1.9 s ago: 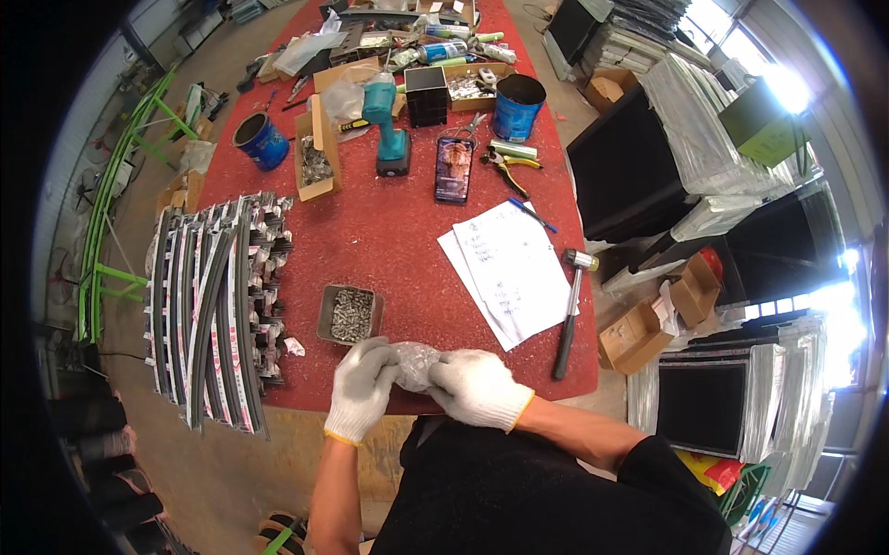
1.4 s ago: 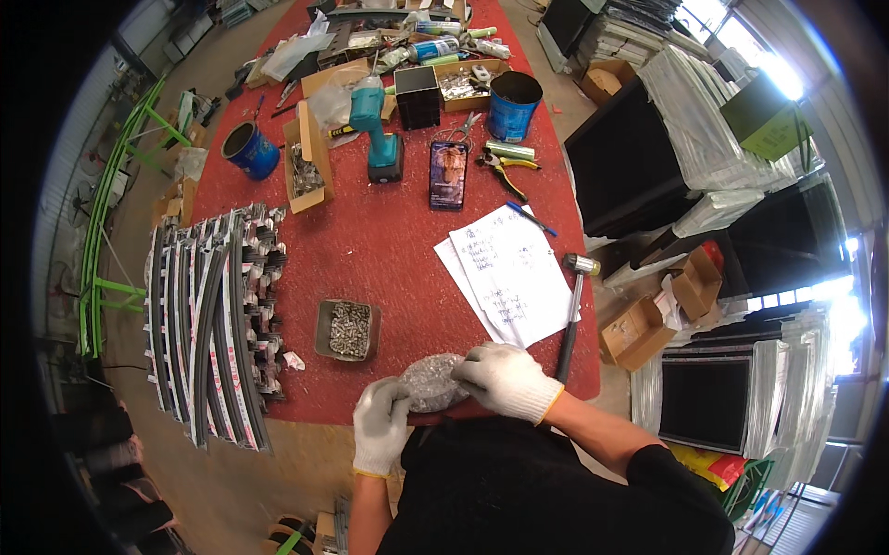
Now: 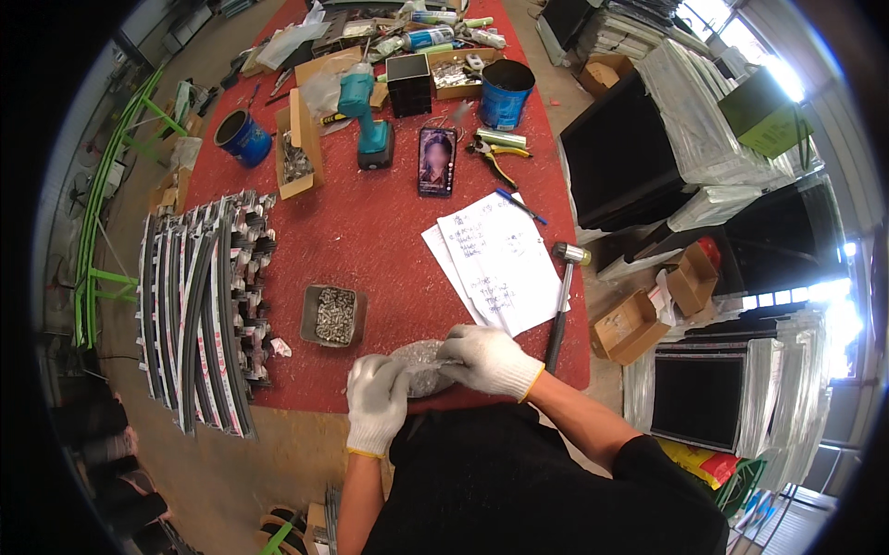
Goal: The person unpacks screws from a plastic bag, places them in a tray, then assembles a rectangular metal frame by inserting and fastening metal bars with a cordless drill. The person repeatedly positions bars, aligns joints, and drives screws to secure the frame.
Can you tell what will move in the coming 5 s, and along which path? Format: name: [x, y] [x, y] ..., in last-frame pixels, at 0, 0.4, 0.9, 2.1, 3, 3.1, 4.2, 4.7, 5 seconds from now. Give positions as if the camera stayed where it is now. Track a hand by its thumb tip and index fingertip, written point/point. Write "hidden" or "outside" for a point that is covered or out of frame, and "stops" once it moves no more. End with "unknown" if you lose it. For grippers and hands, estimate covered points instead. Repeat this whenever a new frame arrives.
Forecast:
metal scissors: [454, 119] [454, 119] [454, 119] [487, 5] [539, 421] [544, 402] [480, 374] [460, 363] [453, 362]
left hand: [405, 376]/[402, 369] [435, 378]/[432, 369] [435, 386]/[432, 382] [439, 388]/[433, 378] [443, 367]/[440, 355] [442, 367]/[439, 354] [440, 349]/[437, 344] [439, 354]/[433, 350] [436, 355]/[432, 350]
right hand: [447, 372]/[445, 356] [464, 311]/[456, 283] [458, 113]/[467, 116] [484, 29]/[490, 39] [530, 418]/[509, 432] [535, 413]/[529, 392] [475, 391]/[478, 357] [454, 384]/[447, 347] [446, 383]/[443, 348]

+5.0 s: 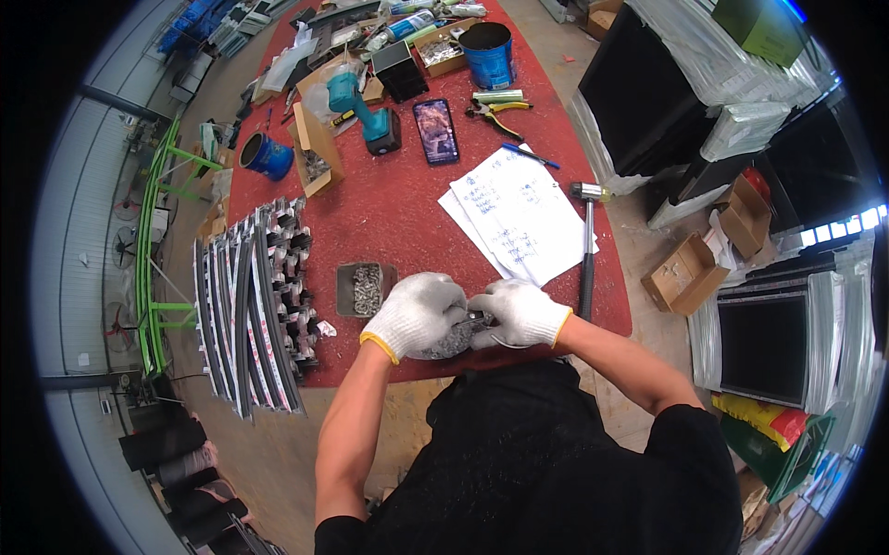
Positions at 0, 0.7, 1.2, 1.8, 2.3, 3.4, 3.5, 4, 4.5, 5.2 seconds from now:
clear plastic bag of screws: [447, 339] [443, 334] [441, 339] [438, 327] [438, 327] [454, 325] [457, 326] [453, 350] [404, 332] [398, 326]
metal scissors: [479, 318] [463, 320] [468, 312] [475, 302] [522, 259] [494, 243] stops
left hand: [458, 311]/[456, 308] [450, 307]/[446, 303] [449, 299]/[445, 296] [361, 405]/[360, 404] [416, 429]/[411, 427] [444, 323]/[435, 332] [448, 322]/[436, 335] [427, 343]/[431, 359] [353, 319]/[378, 310] [370, 322]/[386, 310]
right hand: [478, 341]/[474, 307] [458, 344]/[463, 305] [450, 348]/[456, 313] [473, 329]/[483, 301] [516, 283]/[536, 270] [512, 275]/[518, 261] [513, 291]/[519, 280] [503, 297]/[452, 308] [438, 297]/[425, 304] [407, 289]/[413, 300]

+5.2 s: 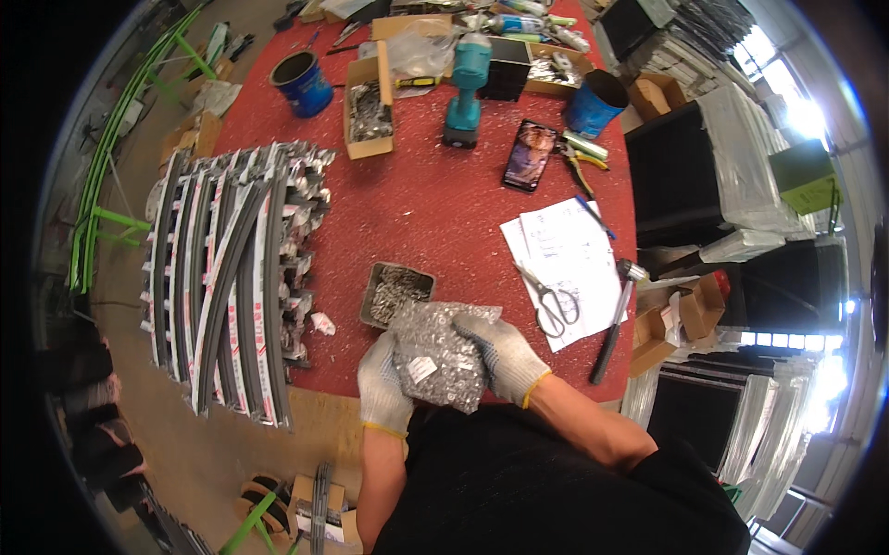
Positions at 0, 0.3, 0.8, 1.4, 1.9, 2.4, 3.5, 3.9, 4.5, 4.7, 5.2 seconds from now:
clear plastic bag of screws: [440, 354] [442, 351] [438, 348] [433, 348] [430, 349] [431, 349] [412, 339] [412, 339] [424, 351] [435, 345] [442, 338]
left hand: [389, 333]/[408, 323] [387, 332]/[406, 324] [383, 328]/[403, 315] [382, 329]/[403, 317] [376, 330]/[400, 317] [379, 333]/[402, 319] [374, 329]/[390, 327] [378, 332]/[387, 328] [397, 353]/[401, 343] [417, 354]/[413, 341] [446, 362]/[440, 359]
right hand: [460, 316]/[451, 324] [462, 313]/[454, 323] [459, 313]/[447, 319] [453, 315]/[443, 322] [449, 316]/[438, 318] [456, 305]/[449, 313] [437, 319]/[436, 305] [445, 316]/[440, 304] [463, 320]/[454, 314] [464, 324]/[453, 316] [493, 337]/[481, 304]

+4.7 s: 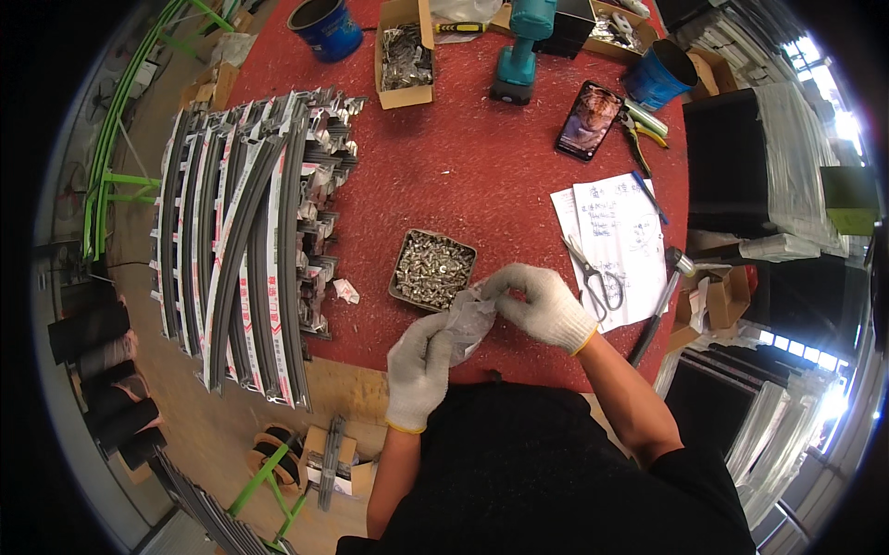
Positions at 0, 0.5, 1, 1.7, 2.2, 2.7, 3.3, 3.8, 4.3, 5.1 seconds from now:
clear plastic bag of screws: [468, 321] [473, 312] [553, 338] [693, 50] [615, 49] [610, 57] [619, 55] stops
small square screw tray: [432, 271] [432, 271] [432, 271] [432, 271] [432, 271] [432, 271] [424, 267] [455, 288] [535, 312] [543, 323]
left hand: [450, 333]/[446, 317] [480, 344]/[474, 341] [556, 347]/[561, 329] [499, 322]/[491, 293] [477, 317]/[470, 292] [464, 309]/[457, 285] [397, 263]/[388, 251] [418, 283]/[417, 271] [504, 306]/[498, 297] [399, 382]/[391, 365]
right hand: [503, 301]/[492, 292] [533, 321]/[524, 284] [582, 344]/[587, 325] [715, 37]/[715, 45] [629, 20]/[636, 29] [631, 27]/[635, 23] [511, 281]/[513, 281] [477, 292]/[485, 294] [552, 312]/[560, 316] [485, 329]/[483, 318]

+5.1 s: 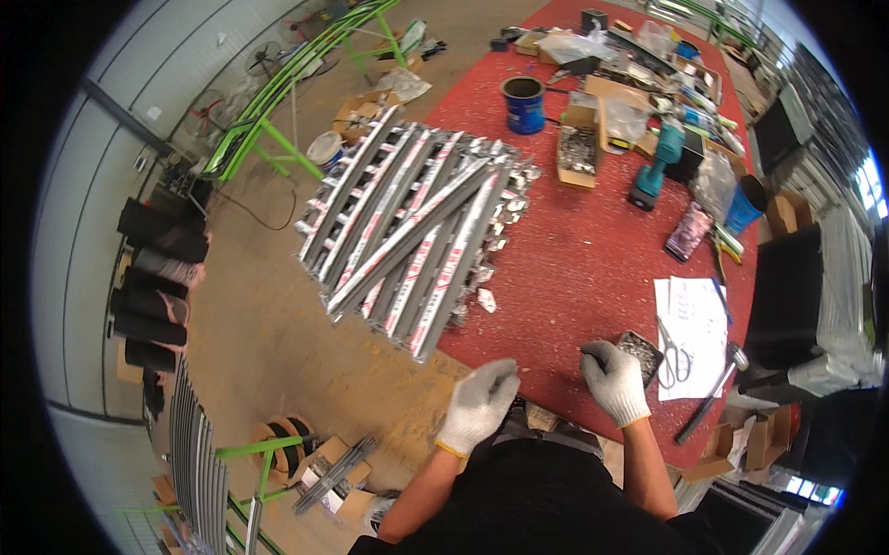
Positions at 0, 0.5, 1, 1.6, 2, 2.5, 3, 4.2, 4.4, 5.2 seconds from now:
short metal bar with corner connectors: [410, 233] [428, 212] [429, 207] [407, 268] [422, 417] [390, 497] [355, 510] [335, 508] [330, 516] [326, 525]
left hand: [509, 375]/[505, 363] [388, 247]/[385, 229] [387, 245]/[381, 230] [366, 340]/[354, 325] [416, 482]/[395, 474] [403, 526]/[388, 524] [347, 537]/[331, 538] [290, 517]/[257, 504] [288, 519]/[262, 505] [287, 514]/[273, 505]
right hand: [588, 358]/[587, 352] [556, 380]/[559, 369] [565, 387]/[568, 377] [542, 397]/[539, 383] [514, 412]/[506, 402] [350, 456]/[358, 449] [308, 484]/[322, 478] [301, 490]/[315, 481] [295, 500]/[312, 490] [292, 510]/[311, 499]

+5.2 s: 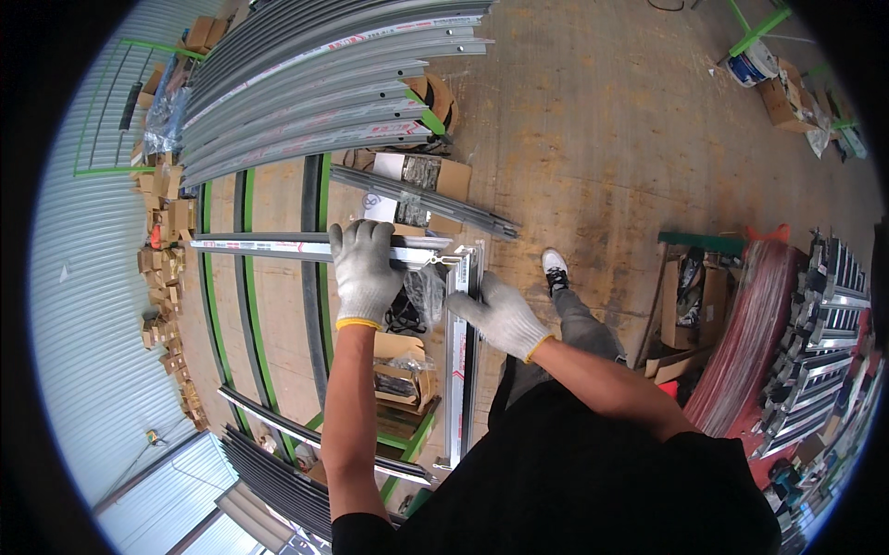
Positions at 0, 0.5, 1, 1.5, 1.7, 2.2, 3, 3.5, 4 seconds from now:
short metal bar with corner connectors: [463, 354] [455, 355] [448, 356] [448, 352] [450, 348] [452, 345] [459, 327] [454, 327] [468, 341]
long grey metal bar: [314, 247] [318, 247] [318, 248] [317, 249] [322, 250] [326, 249] [343, 262] [341, 261] [323, 252]
left hand: [397, 261]/[390, 229] [391, 256]/[391, 233] [394, 262]/[395, 233] [394, 261]/[396, 236] [396, 258]/[397, 232] [400, 257]/[400, 234] [369, 269]/[374, 249] [372, 268]/[376, 251] [357, 302]/[331, 258]
right hand: [448, 301]/[476, 299] [440, 296]/[464, 298] [432, 296]/[460, 294] [439, 287]/[471, 227] [440, 274]/[468, 226] [436, 274]/[471, 223] [445, 283]/[469, 233] [443, 285]/[468, 225] [458, 268]/[470, 225]

